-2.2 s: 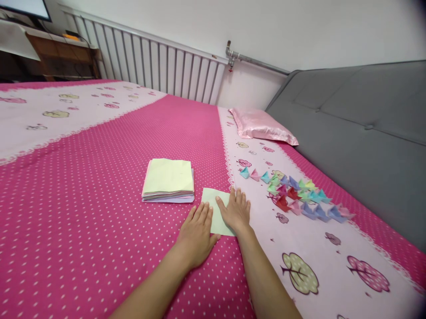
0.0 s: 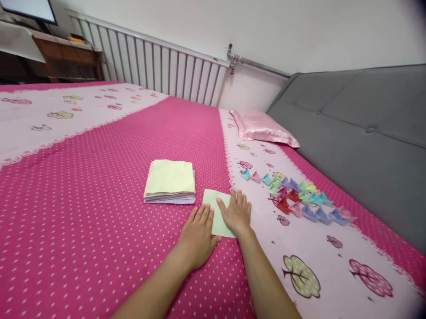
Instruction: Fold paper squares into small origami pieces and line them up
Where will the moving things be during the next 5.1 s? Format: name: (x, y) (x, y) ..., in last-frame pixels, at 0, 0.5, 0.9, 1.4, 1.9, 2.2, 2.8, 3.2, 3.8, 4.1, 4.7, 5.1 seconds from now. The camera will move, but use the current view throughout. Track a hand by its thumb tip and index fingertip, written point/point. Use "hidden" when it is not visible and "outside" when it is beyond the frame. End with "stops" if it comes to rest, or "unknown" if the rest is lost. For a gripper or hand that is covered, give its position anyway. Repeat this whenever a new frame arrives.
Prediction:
pale green paper square: (224, 214) (224, 214) (224, 214) (224, 214) (224, 214) (224, 214) (224, 214) (225, 214) (229, 203) (220, 207) (226, 205) (220, 207)

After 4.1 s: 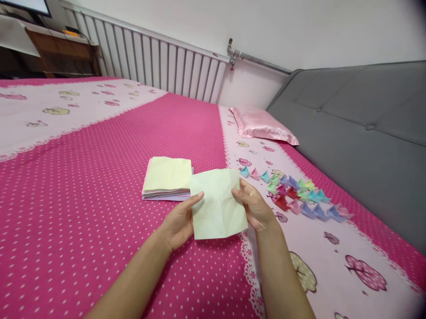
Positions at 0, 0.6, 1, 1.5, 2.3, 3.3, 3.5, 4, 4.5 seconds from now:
pale green paper square: (218, 204) (224, 202) (218, 204) (221, 214) (237, 203) (215, 191) (222, 187) (212, 198) (204, 199)
left hand: (206, 192)/(213, 191) (225, 201)/(225, 193) (217, 202)/(223, 193) (223, 206)/(231, 213) (226, 215)/(230, 221) (193, 186)/(187, 181) (193, 187)/(187, 183) (199, 184)/(213, 188) (203, 195)/(209, 190)
right hand: (234, 190)/(230, 177) (225, 191)/(225, 178) (219, 193)/(220, 179) (220, 199)/(214, 195) (242, 179)/(239, 177) (236, 185)/(233, 182) (238, 183)/(237, 179) (218, 204)/(216, 203) (227, 210)/(223, 171)

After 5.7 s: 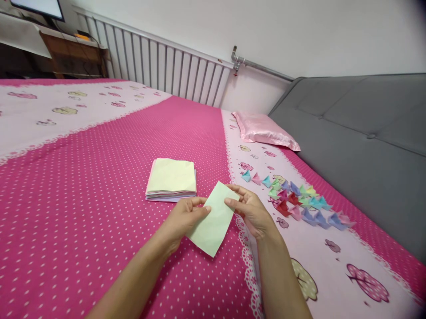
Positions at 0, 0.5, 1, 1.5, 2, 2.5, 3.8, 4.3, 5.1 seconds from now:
pale green paper square: (214, 219) (211, 221) (211, 227) (212, 220) (216, 218) (222, 223) (216, 201) (219, 221) (220, 224)
left hand: (217, 208)/(218, 203) (219, 209)/(220, 203) (214, 209)/(219, 200) (212, 202)/(216, 200) (217, 211)/(219, 206) (221, 221)/(225, 216) (206, 198)/(212, 197) (218, 211)/(215, 223) (218, 214)/(215, 227)
right hand: (227, 199)/(226, 186) (225, 203)/(223, 189) (227, 201)/(225, 197) (231, 191)/(226, 185) (226, 193)/(227, 182) (231, 190)/(232, 181) (231, 186)/(221, 185) (228, 193)/(223, 186) (224, 211)/(222, 203)

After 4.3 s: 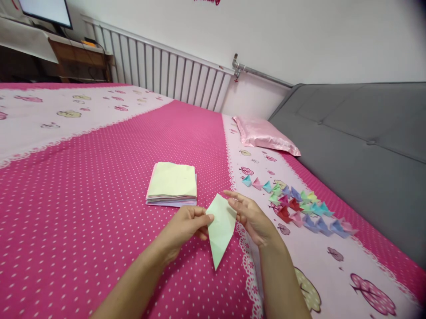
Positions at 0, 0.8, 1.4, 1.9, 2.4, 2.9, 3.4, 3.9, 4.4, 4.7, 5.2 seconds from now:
pale green paper square: (221, 227) (222, 230) (218, 231) (217, 231) (216, 226) (217, 208) (221, 207) (221, 206) (216, 198) (216, 201) (215, 207)
left hand: (220, 217)/(216, 229) (219, 220)/(217, 233) (216, 212)/(218, 223) (210, 208)/(220, 217) (217, 209)/(219, 224) (212, 199)/(220, 205) (211, 201)/(208, 213) (209, 200)/(208, 207) (218, 214)/(219, 198) (217, 216)/(214, 193) (222, 213)/(216, 194)
right hand: (229, 198)/(225, 191) (225, 217)/(223, 209) (225, 228)/(218, 220) (222, 227)/(220, 222) (220, 222)/(219, 203) (220, 205)/(218, 202) (225, 203)/(224, 202) (225, 202)/(226, 202) (216, 201)/(222, 203) (213, 202)/(220, 205) (214, 202)/(218, 205)

